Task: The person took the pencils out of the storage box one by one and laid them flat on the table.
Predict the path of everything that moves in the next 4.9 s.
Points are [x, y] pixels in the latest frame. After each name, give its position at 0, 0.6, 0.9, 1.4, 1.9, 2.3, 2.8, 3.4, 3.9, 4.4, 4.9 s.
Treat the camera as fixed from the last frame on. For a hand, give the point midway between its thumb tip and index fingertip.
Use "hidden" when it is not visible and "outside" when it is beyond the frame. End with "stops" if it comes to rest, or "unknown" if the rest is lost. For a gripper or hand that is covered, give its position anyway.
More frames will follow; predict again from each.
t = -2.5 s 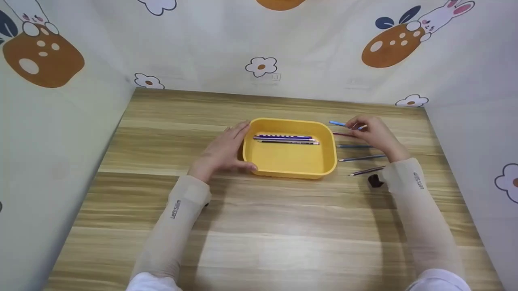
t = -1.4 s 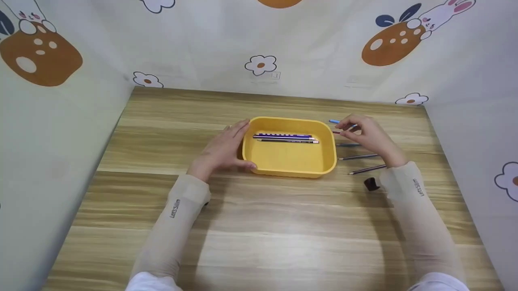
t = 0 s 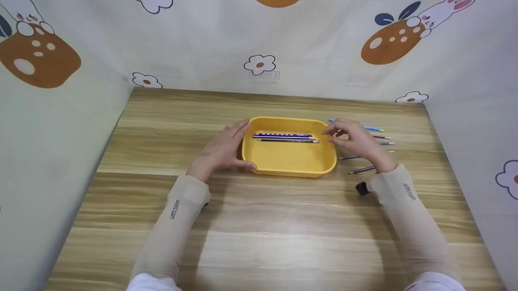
black pencil with eraser: [287, 141] [287, 141] [287, 141] [287, 141] [287, 141] [286, 143] [286, 148] [286, 148] [288, 147] [299, 145] [310, 146]
right hand: [323, 140] [310, 143] [304, 144] [294, 146] [289, 145] [288, 146] [288, 149] [287, 150] [291, 149] [303, 147] [316, 148]

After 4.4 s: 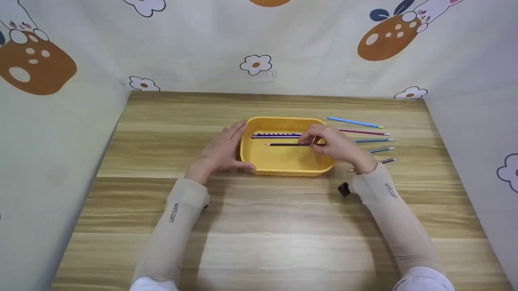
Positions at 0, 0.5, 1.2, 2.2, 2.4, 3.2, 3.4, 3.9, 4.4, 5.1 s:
black pencil with eraser: [297, 145] [308, 145] [352, 156] [370, 177] [368, 173] [375, 170] stops
right hand: [302, 146] [315, 147] [358, 160] [374, 179] [374, 176] [377, 171] [377, 170] [376, 166] [363, 161] [345, 158]

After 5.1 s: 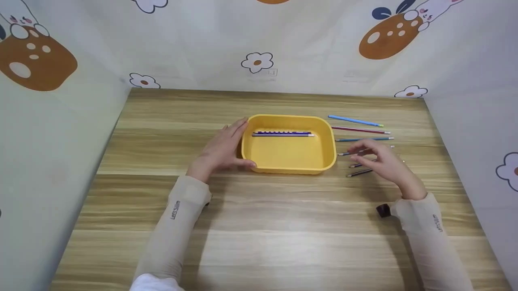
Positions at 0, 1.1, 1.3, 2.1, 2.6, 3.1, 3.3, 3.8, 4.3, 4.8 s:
purple and blue striped pencil: [283, 136] [283, 136] [283, 136] [283, 136] [281, 138] [282, 144] [282, 144] [281, 145] [278, 145] [278, 140]
right hand: [346, 156] [316, 146] [309, 144] [295, 140] [292, 144] stops

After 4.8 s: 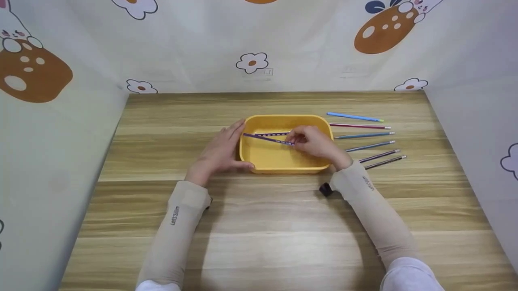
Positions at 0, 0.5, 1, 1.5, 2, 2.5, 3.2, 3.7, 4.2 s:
purple and blue striped pencil: [276, 141] [278, 131] [291, 118] [309, 115] [326, 109] [341, 106] [352, 109] stops
right hand: [288, 146] [291, 139] [302, 129] [320, 125] [336, 119] [352, 115] [363, 113] stops

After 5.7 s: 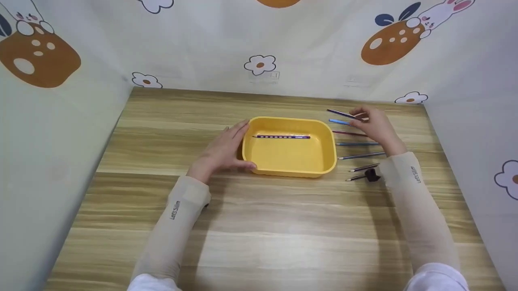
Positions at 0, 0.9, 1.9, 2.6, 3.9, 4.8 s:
purple pencil with pale notches: [282, 137] [282, 137] [282, 137] [282, 137] [281, 153] [282, 149]
right hand: [347, 120] [330, 130] [303, 142] [296, 142] [296, 146] [301, 140]

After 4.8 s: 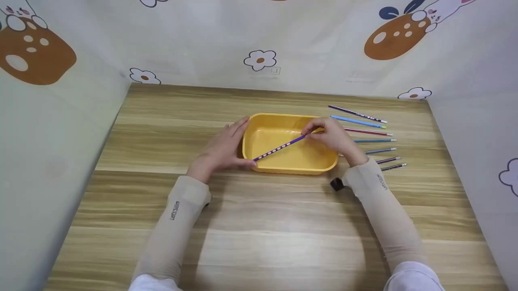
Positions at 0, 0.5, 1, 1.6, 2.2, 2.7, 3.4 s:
purple pencil with pale notches: [282, 146] [289, 141] [302, 129] [338, 107] [366, 102] [372, 106] hidden
right hand: [301, 138] [308, 132] [329, 121] [369, 111] [391, 111] [394, 114] unknown

